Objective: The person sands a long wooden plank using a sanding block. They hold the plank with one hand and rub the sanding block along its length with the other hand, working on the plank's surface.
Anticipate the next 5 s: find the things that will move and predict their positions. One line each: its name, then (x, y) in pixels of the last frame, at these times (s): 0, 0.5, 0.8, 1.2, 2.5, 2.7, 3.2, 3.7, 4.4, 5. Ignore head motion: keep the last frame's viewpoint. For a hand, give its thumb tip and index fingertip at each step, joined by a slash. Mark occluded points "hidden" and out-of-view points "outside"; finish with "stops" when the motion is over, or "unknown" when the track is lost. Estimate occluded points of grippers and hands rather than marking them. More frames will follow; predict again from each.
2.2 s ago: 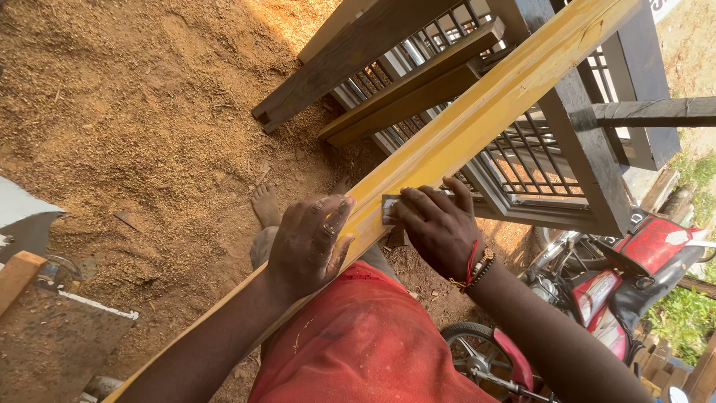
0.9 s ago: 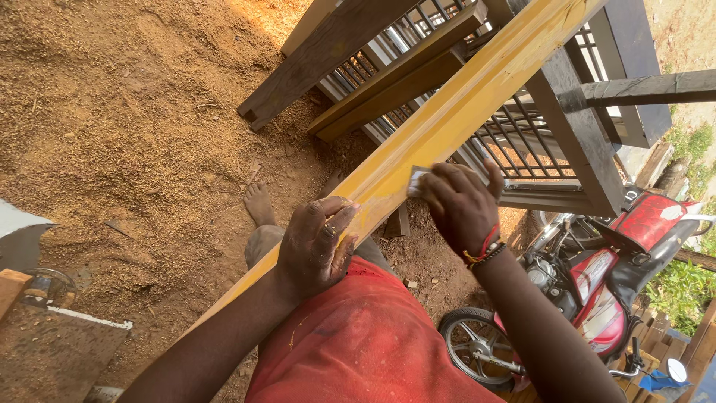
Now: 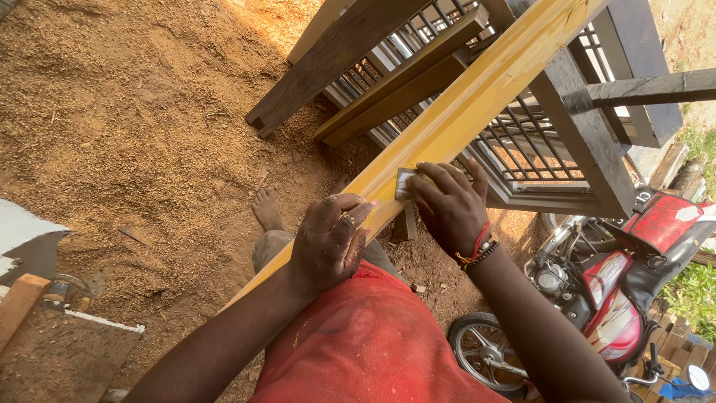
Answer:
long yellow wooden plank: (375, 194) (377, 194) (382, 195) (378, 196) (431, 214) (441, 209) (428, 207) (404, 207) (387, 239) (416, 219)
small flat metal scraper (sanding piece): (408, 185) (419, 178) (468, 157) (441, 159) (502, 107) (442, 172) (454, 138) (475, 115) (392, 213) (447, 252)
lump of yellow putty: hidden hidden hidden hidden hidden hidden hidden (376, 209) (398, 129) (349, 201)
left hand: (364, 227)/(371, 202) (361, 228)/(373, 207) (362, 228)/(372, 209) (367, 233)/(376, 212) (380, 226)/(385, 202) (386, 226)/(394, 202) (383, 227)/(392, 203) (371, 221)/(380, 205) (392, 152)/(406, 129) (340, 214)/(350, 197)
right hand: (418, 201)/(415, 184) (427, 194)/(426, 178) (464, 172)/(467, 153) (443, 173)/(440, 157) (496, 124)/(507, 106) (432, 179)/(444, 174) (443, 147)/(454, 147) (460, 118)/(472, 123) (381, 226)/(394, 217) (441, 268)/(451, 240)

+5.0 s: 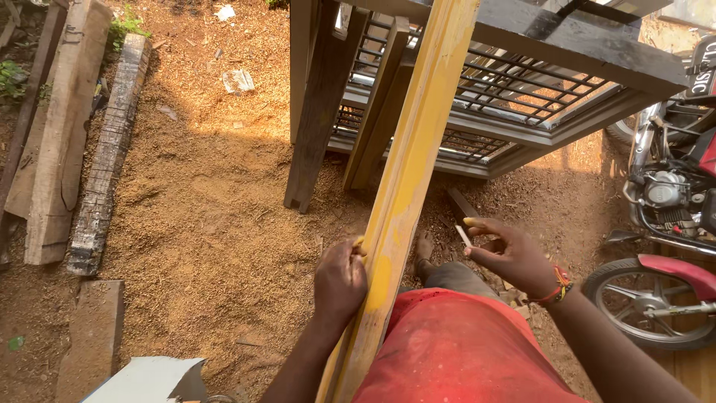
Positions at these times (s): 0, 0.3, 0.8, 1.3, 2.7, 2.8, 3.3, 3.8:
long yellow wooden plank: (389, 238) (414, 219) (492, 109) (492, 109) (421, 60) (421, 63) (427, 59) (440, 56)
small flat metal scraper (sanding piece): (464, 236) (456, 189) (453, 148) (482, 119) (467, 0) outside (467, 28) (469, 10)
lump of yellow putty: (358, 243) (371, 233) (413, 178) (452, 126) (394, 72) (398, 72) (408, 62) (418, 67)
left hand: (356, 258)/(358, 239) (372, 245)/(373, 232) (435, 170)/(434, 163) (467, 125)/(462, 127) (405, 79)/(396, 72) (408, 80)/(400, 74) (419, 69)/(410, 63) (428, 75)/(419, 67)
right hand: (466, 254)/(464, 224) (463, 199)/(448, 166) (460, 174)/(469, 165) (509, 103)/(490, 103) outside outside (477, 22)/(468, 30) outside/(475, 8)

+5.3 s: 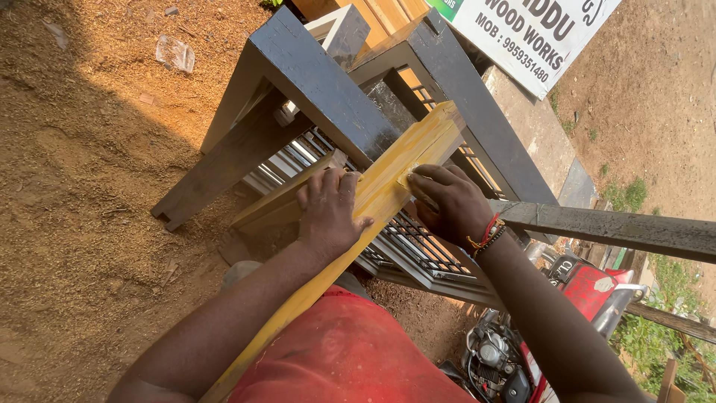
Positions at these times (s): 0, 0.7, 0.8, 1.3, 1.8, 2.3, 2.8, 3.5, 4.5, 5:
long yellow wooden plank: (308, 285) (308, 284) (310, 282) (318, 277) (328, 270) (331, 271) (329, 272) (322, 287) (330, 289) (332, 297)
small flat metal scraper (sanding piece): (408, 181) (409, 178) (410, 178) (429, 179) (439, 156) (457, 146) (471, 151) (430, 168) (478, 149) (443, 152)
left hand: (370, 222)/(355, 173) (373, 220)/(359, 178) (372, 221)/(360, 178) (374, 218)/(358, 175) (376, 216)/(358, 178) (379, 216)/(361, 177) (379, 215)/(361, 174) (385, 221)/(361, 176) (391, 218)/(366, 174) (397, 219)/(369, 176)
right hand: (419, 199)/(409, 177) (413, 201)/(408, 174) (414, 202)/(409, 176) (439, 190)/(428, 175) (445, 167)/(439, 149) (461, 162)/(457, 140) (474, 158)/(467, 153) (438, 187)/(429, 182) (498, 147)/(477, 132) (456, 139)/(441, 152)

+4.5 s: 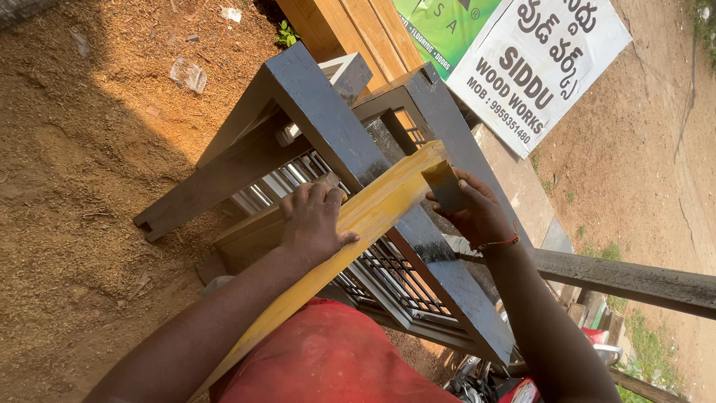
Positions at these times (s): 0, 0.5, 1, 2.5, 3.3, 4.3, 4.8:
long yellow wooden plank: (285, 300) (284, 308) (251, 293) (290, 322) (270, 306) (253, 285) (227, 300)
small flat metal scraper (sanding piece): (444, 187) (413, 183) (412, 186) (408, 221) (365, 259) (393, 234) (364, 210)
left hand: (358, 239)/(340, 194) (363, 241)/(343, 196) (365, 247)/(338, 200) (372, 247)/(359, 190) (364, 192)/(385, 165) (324, 206)/(343, 192) (305, 220)/(308, 204)
right hand: (461, 187)/(444, 172) (425, 173)/(411, 183) (417, 181)/(409, 196) (419, 234)/(409, 214) (375, 261)/(373, 259) (393, 247)/(395, 224) (367, 227)/(365, 206)

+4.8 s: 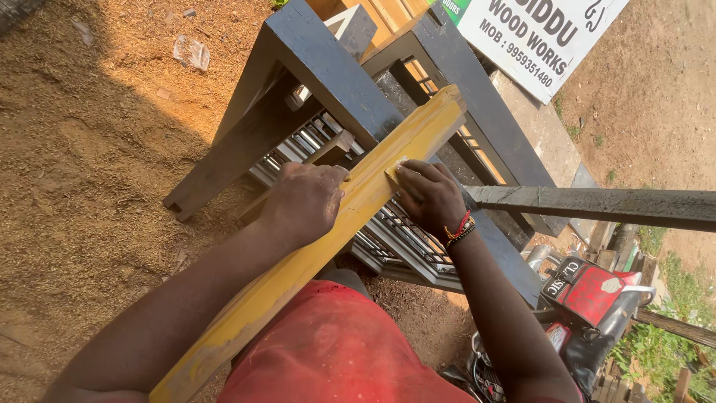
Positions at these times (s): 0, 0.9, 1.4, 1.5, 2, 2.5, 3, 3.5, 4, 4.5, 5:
long yellow wooden plank: (285, 278) (296, 264) (285, 272) (287, 272) (288, 277) (287, 277) (299, 267) (317, 256) (284, 262) (279, 256) (287, 252)
small flat metal scraper (sanding piece): (397, 175) (446, 126) (374, 206) (397, 185) (407, 171) (391, 170) (396, 172) (431, 205) (425, 144) (421, 147) (448, 141)
lump of yellow putty: hidden (344, 184) (343, 185) (340, 185) (335, 183) (333, 184) (361, 165) hidden hidden hidden hidden
left hand: (342, 194)/(343, 178) (337, 194)/(344, 183) (334, 192)/(343, 187) (331, 193)/(338, 188) (327, 191)/(335, 183) (328, 191)/(333, 184) (349, 168)/(358, 163) (368, 180)/(369, 178) (369, 232)/(369, 185) (357, 218)/(371, 171) (355, 212)/(371, 166)
right hand: (403, 191)/(398, 171) (450, 129)/(447, 124) (388, 207)/(379, 201) (409, 180)/(391, 180) (413, 184)/(407, 164) (403, 189)/(393, 165) (398, 179)/(398, 181) (442, 210)/(432, 199) (436, 165)/(427, 142) (433, 168)/(422, 144) (457, 153)/(443, 136)

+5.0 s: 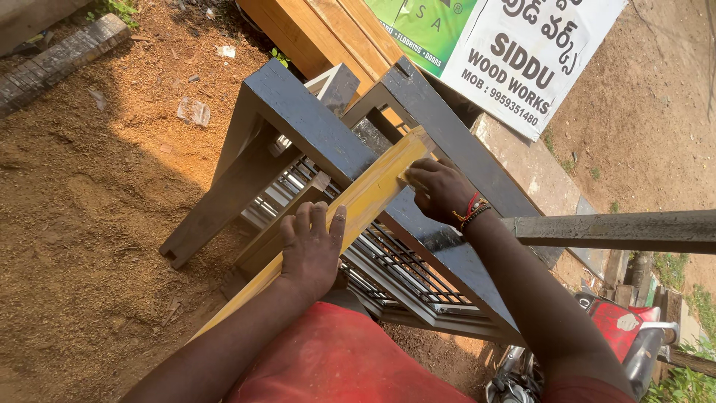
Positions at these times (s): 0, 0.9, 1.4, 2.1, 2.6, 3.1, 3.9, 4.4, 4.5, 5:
long yellow wooden plank: (255, 293) (261, 296) (250, 323) (270, 284) (286, 275) (244, 322) (190, 362) (191, 377) (185, 377) (149, 389)
small flat metal scraper (sanding piece): (408, 179) (428, 171) (397, 181) (452, 132) (399, 334) (381, 279) (353, 198) (400, 177) (394, 163) (367, 194)
lump of yellow putty: hidden hidden (308, 226) hidden hidden hidden outside outside outside outside
left hand: (324, 251)/(335, 206) (346, 255)/(331, 209) (324, 252)/(313, 223) (320, 243)/(318, 222) (397, 185)/(387, 165) (288, 254)/(276, 238) outside/(197, 402) outside outside outside
right hand: (419, 190)/(403, 176) (433, 179)/(421, 171) (411, 188)/(404, 189) (466, 137)/(448, 135) (394, 341)/(398, 322) (391, 286)/(385, 266) (346, 216)/(348, 195) (392, 182)/(402, 167) (391, 168)/(397, 162) (365, 192)/(373, 188)

